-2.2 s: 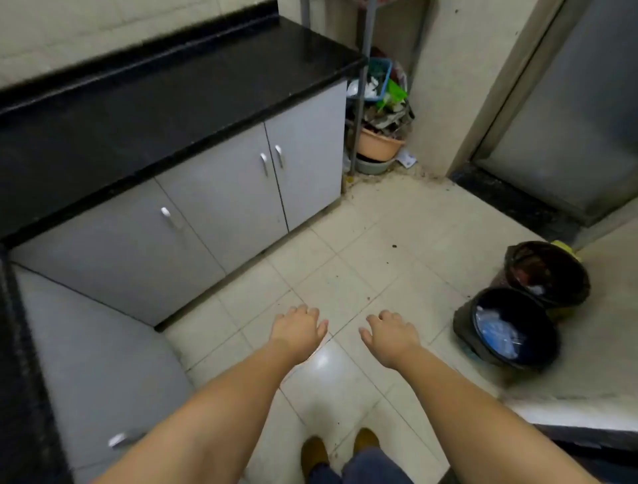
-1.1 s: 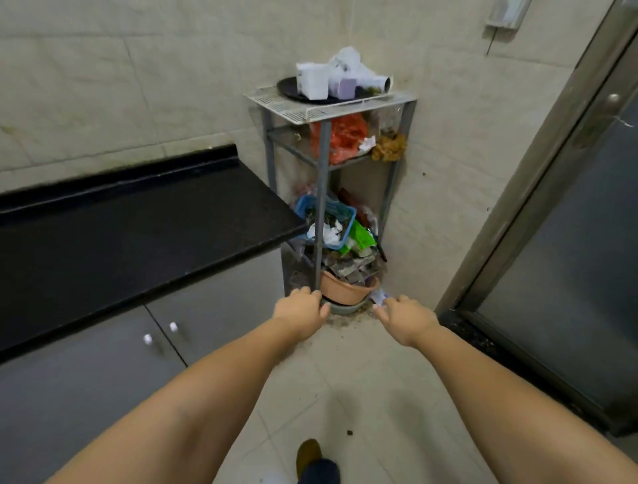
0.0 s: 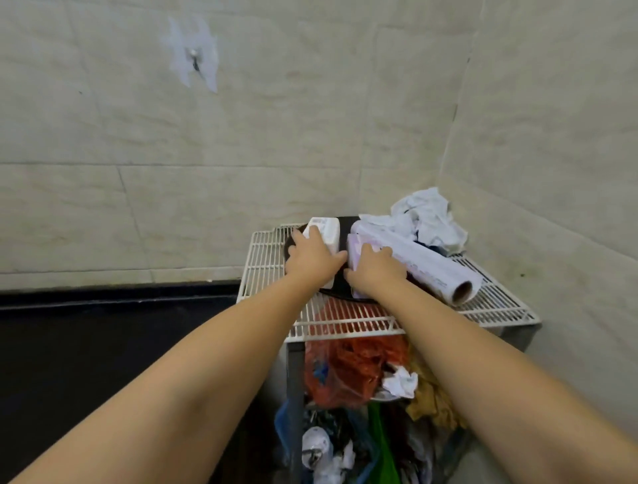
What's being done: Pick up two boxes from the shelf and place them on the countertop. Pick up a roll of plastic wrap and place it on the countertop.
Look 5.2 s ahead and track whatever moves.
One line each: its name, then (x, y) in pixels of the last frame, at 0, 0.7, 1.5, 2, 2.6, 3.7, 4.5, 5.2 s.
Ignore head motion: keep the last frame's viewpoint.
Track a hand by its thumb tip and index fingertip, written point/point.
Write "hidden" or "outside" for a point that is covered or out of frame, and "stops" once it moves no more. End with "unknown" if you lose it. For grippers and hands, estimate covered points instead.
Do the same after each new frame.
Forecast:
white rectangular tissue pack: (324, 237) (128, 232) outside outside stops
purple cardboard box: (358, 254) (206, 215) (79, 392) (98, 401) (98, 401) (98, 401) (92, 390) outside
thick roll of plastic wrap: (419, 262) (419, 262) (419, 262) (419, 262) (387, 249) (193, 215) (160, 341) outside
printed paper sleeve with white inside: hidden hidden hidden hidden hidden (196, 220) (167, 345) outside
left hand: (344, 252)/(314, 231) (113, 232)/(109, 223) outside (174, 266)/(182, 256) (351, 275)/(347, 266) (161, 277)/(170, 273) (123, 390)/(88, 369) outside
right hand: (347, 269)/(366, 249) (209, 221)/(222, 197) (81, 422)/(101, 381) (230, 248)/(238, 264) (389, 266)/(401, 227) (196, 222)/(216, 218) (157, 349)/(185, 335) outside

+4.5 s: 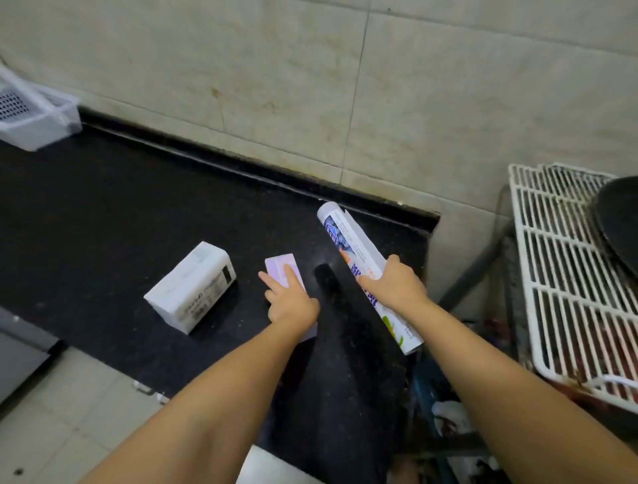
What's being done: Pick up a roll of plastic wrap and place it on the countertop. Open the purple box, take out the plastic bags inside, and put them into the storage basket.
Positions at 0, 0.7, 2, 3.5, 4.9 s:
purple cardboard box: (289, 289) outside outside outside outside
thick roll of plastic wrap: (367, 273) (174, 210) (138, 207) (181, 256) (181, 256)
printed paper sleeve with white inside: (367, 277) (206, 212) (170, 224) (186, 269) (186, 269)
left hand: (312, 299)/(284, 264) outside outside outside outside
right hand: (358, 278)/(385, 272) (127, 219)/(164, 208) (39, 182)/(64, 184) outside outside

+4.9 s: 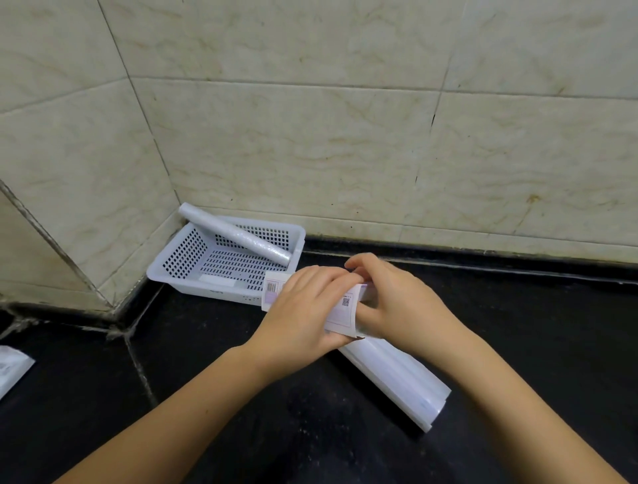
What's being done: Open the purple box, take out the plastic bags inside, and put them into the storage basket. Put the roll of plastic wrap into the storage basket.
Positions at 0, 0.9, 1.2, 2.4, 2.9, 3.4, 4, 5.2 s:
purple cardboard box: (319, 302) (334, 307) (339, 320) (258, 390) (251, 392) stops
thick roll of plastic wrap: (395, 375) (395, 375) (395, 375) (395, 375) (395, 375) (395, 375) (364, 362) (227, 218)
bundle of clear zip bags: hidden (366, 311) (358, 310) (335, 306) (226, 247) (213, 279) stops
left hand: (360, 329)/(363, 279) (362, 336)/(364, 278) (362, 348)/(364, 285) (299, 396)/(285, 344) (227, 319)/(222, 280) (215, 320)/(223, 282) (326, 323)/(303, 305) (229, 303)/(226, 291)
right hand: (344, 296)/(340, 262) (349, 327)/(338, 296) (353, 317)/(362, 330) (360, 307)/(351, 309) (252, 247)/(236, 237) (257, 277)/(224, 264) (362, 350)/(365, 328) (239, 236)/(241, 210)

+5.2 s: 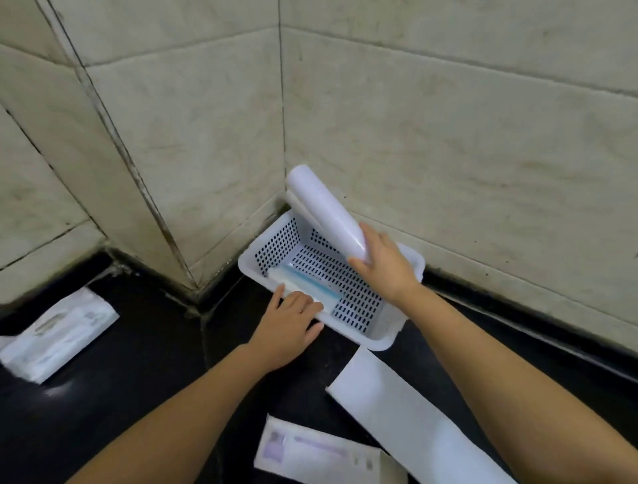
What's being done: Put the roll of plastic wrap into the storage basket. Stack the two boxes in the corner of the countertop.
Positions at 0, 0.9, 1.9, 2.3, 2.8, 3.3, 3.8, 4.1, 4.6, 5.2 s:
white rectangular tissue pack: hidden hidden outside outside (195, 425) (144, 335) (119, 320) (109, 298) (110, 295) (98, 300)
thick roll of plastic wrap: (334, 218) (322, 245) stops
opened soft white tissue pack: (58, 334) (58, 334) (58, 334) (58, 334) (58, 334) (64, 325) (43, 272) (67, 262) (75, 265) (69, 273)
left hand: (316, 329)/(315, 311) (408, 317)/(404, 320) outside outside outside/(82, 461) (47, 352)/(35, 324) (5, 281)/(13, 285) (41, 273)/(36, 272) (82, 311)/(59, 277) (168, 333)/(171, 293)
right hand: (350, 254)/(361, 221) (500, 323)/(499, 307) outside outside (163, 457)/(198, 366) (135, 330)/(174, 307) (120, 338)/(102, 307) (106, 291)/(118, 258) (102, 306)/(105, 286) (208, 312)/(203, 299)

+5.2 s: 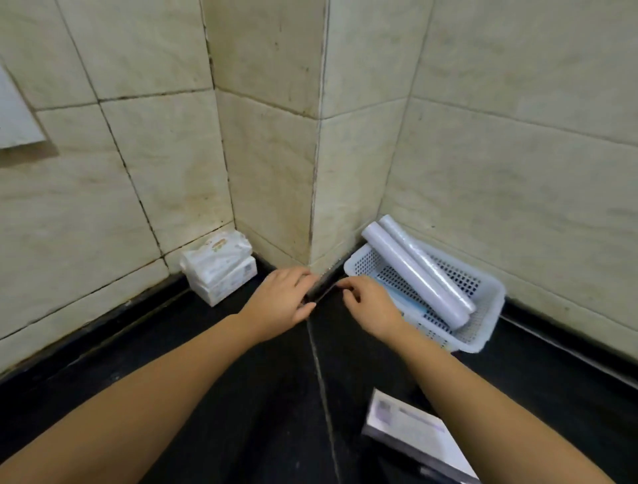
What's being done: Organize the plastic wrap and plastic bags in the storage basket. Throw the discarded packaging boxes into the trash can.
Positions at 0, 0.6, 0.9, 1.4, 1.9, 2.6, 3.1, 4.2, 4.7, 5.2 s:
purple cardboard box: (417, 435) (417, 435) (417, 435) (417, 435) (417, 435) (417, 435) (417, 435) (417, 435) (417, 435) (428, 443)
thick roll of plastic wrap: (416, 275) (416, 275) (416, 275) (416, 275) (416, 275) (416, 275) (411, 256) (420, 244) (430, 258) (430, 258)
printed paper sleeve with white inside: (471, 417) (471, 417) (471, 417) (471, 417) (471, 417) (471, 417) (471, 417) (471, 417) (471, 417) (485, 441)
bundle of clear zip bags: (407, 302) (403, 304) (394, 303) (392, 290) (413, 282) (402, 296) (404, 303) (416, 302) stops
thin shiny roll of plastic wrap: (429, 264) (429, 264) (429, 264) (429, 264) (429, 264) (429, 264) (417, 255) (407, 265) (419, 270) (419, 270)
left hand: (314, 303)/(316, 275) (389, 290)/(394, 291) (379, 290)/(390, 293) (380, 257)/(388, 260) (383, 300)/(395, 293) (382, 288)/(384, 287) (381, 296)/(390, 282) (403, 276)/(414, 260) (432, 286)/(436, 273) (437, 473)/(441, 411)
right hand: (344, 292)/(336, 284) (422, 308)/(415, 307) (401, 318)/(404, 308) (418, 294)/(414, 297) (452, 286)/(438, 274) (424, 303)/(414, 302) (437, 291)/(442, 301) (436, 273)/(442, 254) (497, 287)/(487, 283) (503, 440)/(514, 429)

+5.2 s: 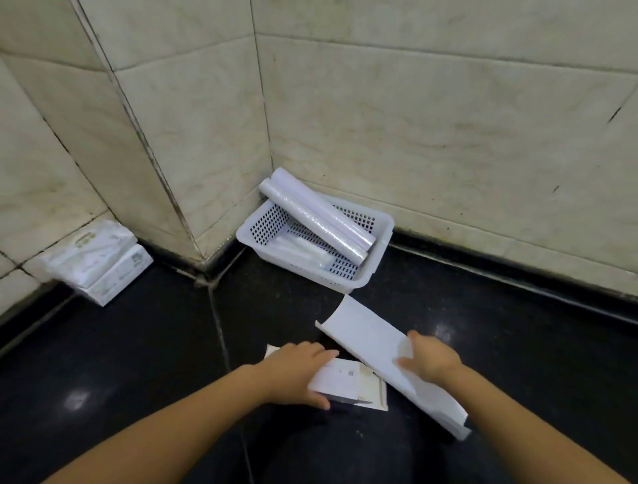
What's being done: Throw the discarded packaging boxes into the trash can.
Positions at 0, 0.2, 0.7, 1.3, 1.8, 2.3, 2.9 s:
purple cardboard box: (329, 378) (314, 386) (437, 362) hidden hidden hidden hidden
printed paper sleeve with white inside: (391, 361) (394, 402) outside hidden hidden hidden hidden
left hand: (327, 403)/(335, 348) (314, 409)/(313, 369) (474, 399)/(449, 349) unknown
right hand: (396, 357)/(408, 345) (400, 375)/(402, 371) outside unknown

